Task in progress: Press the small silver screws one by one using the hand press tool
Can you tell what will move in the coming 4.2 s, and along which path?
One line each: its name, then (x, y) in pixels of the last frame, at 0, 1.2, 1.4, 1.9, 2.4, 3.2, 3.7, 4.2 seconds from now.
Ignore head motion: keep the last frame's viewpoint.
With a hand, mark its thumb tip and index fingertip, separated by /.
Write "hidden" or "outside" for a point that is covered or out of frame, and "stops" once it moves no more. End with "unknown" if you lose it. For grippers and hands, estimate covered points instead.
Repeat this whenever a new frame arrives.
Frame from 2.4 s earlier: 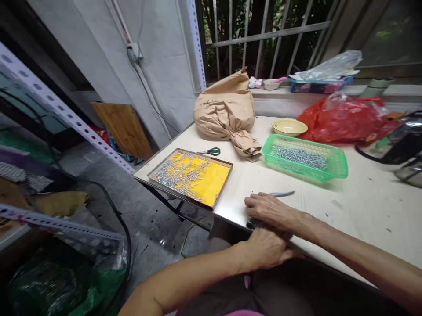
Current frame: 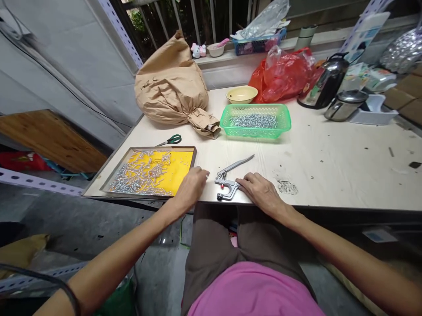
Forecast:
silver hand press tool: (228, 183) (230, 183) (230, 184) (230, 184) (241, 180) (225, 173) (223, 178) (213, 175)
small silver screw: hidden (221, 190) (221, 191) (221, 192) hidden hidden hidden (217, 136)
left hand: (202, 178)/(206, 176) (224, 189)/(221, 195) (224, 192)/(220, 197) (223, 191)/(218, 197) (243, 188)/(243, 172) (238, 185)/(244, 178) (240, 207)/(247, 203) (168, 162)/(167, 167)
right hand: (241, 187)/(238, 183) (242, 186)/(238, 184) (241, 189)/(238, 174) (241, 190)/(240, 165) (244, 191)/(244, 175) (244, 177)/(245, 171) (216, 185)/(216, 188) (220, 139)/(216, 143)

